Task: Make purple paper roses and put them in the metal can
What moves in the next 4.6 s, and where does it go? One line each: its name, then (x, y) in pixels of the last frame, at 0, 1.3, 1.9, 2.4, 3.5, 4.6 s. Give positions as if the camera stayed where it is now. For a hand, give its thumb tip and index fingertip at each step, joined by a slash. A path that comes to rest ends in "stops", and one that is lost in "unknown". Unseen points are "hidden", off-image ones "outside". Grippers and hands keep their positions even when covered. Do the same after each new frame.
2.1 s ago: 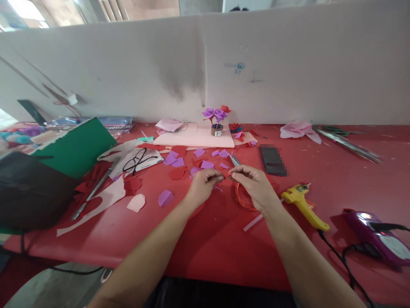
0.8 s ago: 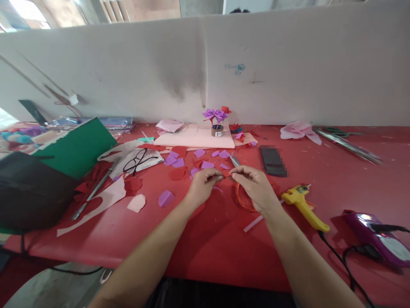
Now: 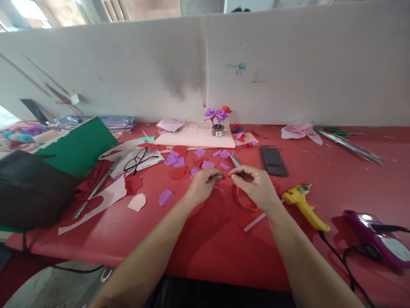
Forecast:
thin stem with red paper tip: (227, 176) (228, 176) (225, 174) (224, 176) (224, 174) (193, 167)
left hand: (219, 177)/(224, 180) (224, 177)/(225, 179) (225, 175)/(222, 174) (225, 177)/(223, 174) (226, 176)/(224, 176) (194, 170)/(196, 168)
right hand: (233, 177)/(230, 176) (232, 174)/(230, 175) (224, 181)/(223, 177) (221, 179)/(219, 179) (226, 178)/(226, 175) (231, 180)/(227, 174)

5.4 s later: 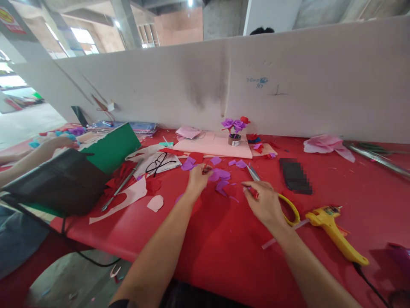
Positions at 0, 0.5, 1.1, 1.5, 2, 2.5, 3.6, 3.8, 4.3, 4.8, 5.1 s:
thin stem with red paper tip: (206, 170) (222, 179) (214, 170) (211, 167) (229, 183) (206, 165) (215, 179) (214, 178) (210, 172) hidden hidden
small purple paper petal: hidden hidden hidden (225, 167) (244, 178) (245, 178) (248, 182) stops
left hand: (214, 173)/(213, 171) (239, 183)/(234, 185) (214, 176)/(217, 171) (217, 172)/(219, 171) (235, 184)/(235, 185) (215, 173)/(215, 168) (217, 189)/(220, 181) (216, 187)/(218, 181) (211, 176)/(211, 174) (184, 166)/(183, 169) (191, 168)/(189, 161)
right hand: (245, 188)/(241, 185) (241, 187)/(241, 187) (248, 192)/(246, 189) (247, 191)/(245, 190) (241, 184)/(242, 180) (246, 182)/(244, 183) (238, 193)/(237, 194) (244, 190)/(244, 190) (236, 194)/(233, 190) (236, 195)/(233, 194) (238, 195)/(237, 197)

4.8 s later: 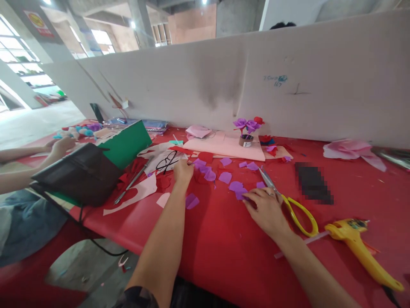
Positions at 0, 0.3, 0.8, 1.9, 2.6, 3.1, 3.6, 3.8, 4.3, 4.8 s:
purple crepe paper piece: (237, 187) (237, 187) (243, 189) (246, 188) (248, 191) (247, 189) (248, 191) (249, 190) (256, 185) (261, 188)
left hand: (193, 165)/(192, 167) (201, 167)/(198, 161) (232, 190)/(234, 191) (233, 191)/(234, 191) (236, 195)/(236, 194) (234, 193)/(234, 191) (234, 193)/(235, 191) (235, 194)/(235, 192) (232, 194)/(235, 192) (240, 192)/(246, 184)
right hand: (247, 199)/(243, 197) (249, 199)/(248, 200) (251, 199)/(248, 200) (251, 193)/(247, 192) (250, 195)/(247, 194) (248, 195)/(246, 194) (250, 194)/(247, 194) (252, 193)/(249, 195) (260, 186)/(260, 186) (265, 188)/(267, 190)

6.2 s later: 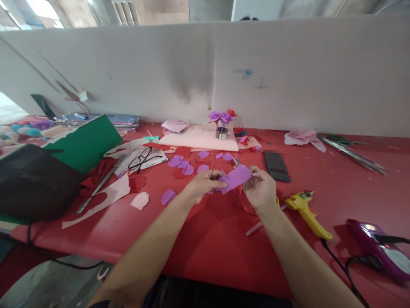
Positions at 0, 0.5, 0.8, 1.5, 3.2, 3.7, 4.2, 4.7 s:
scissors with red and yellow handles: (244, 192) (244, 192) (244, 192) (252, 184) (257, 211) (259, 211) (261, 211) (263, 211)
thin stem with red paper tip: (212, 174) (213, 173) (212, 168) (208, 172) (200, 167) (201, 167) (200, 167) (204, 170)
purple crepe paper piece: (235, 178) (232, 180) (231, 177) (227, 179) (216, 176) (216, 178) (215, 177) (215, 182)
left hand: (228, 186)/(228, 180) (229, 183)/(225, 182) (224, 180)/(222, 175) (225, 182)/(228, 176) (215, 180)/(222, 162) (215, 182)/(223, 165) (216, 182)/(223, 165) (217, 181)/(221, 169)
right hand: (252, 174)/(253, 173) (248, 175)/(250, 175) (245, 176)/(247, 176) (258, 201)/(256, 186) (271, 215)/(248, 211) unknown

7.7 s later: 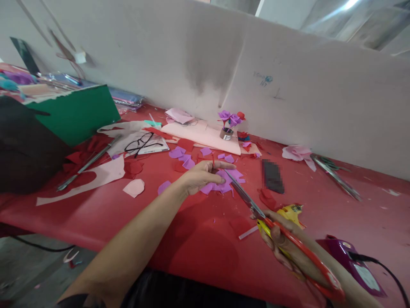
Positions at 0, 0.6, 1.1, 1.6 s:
scissors with red and yellow handles: (265, 222) (254, 200) (240, 197) (240, 197)
thin stem with red paper tip: (213, 164) (208, 168) (212, 170) (202, 161)
left hand: (225, 183)/(236, 168) (214, 184)/(222, 175) (214, 185)/(228, 178) (213, 166)/(212, 166)
right hand: (270, 220)/(252, 217) (252, 204)/(255, 196) (227, 180)/(230, 168) (236, 181)/(237, 170)

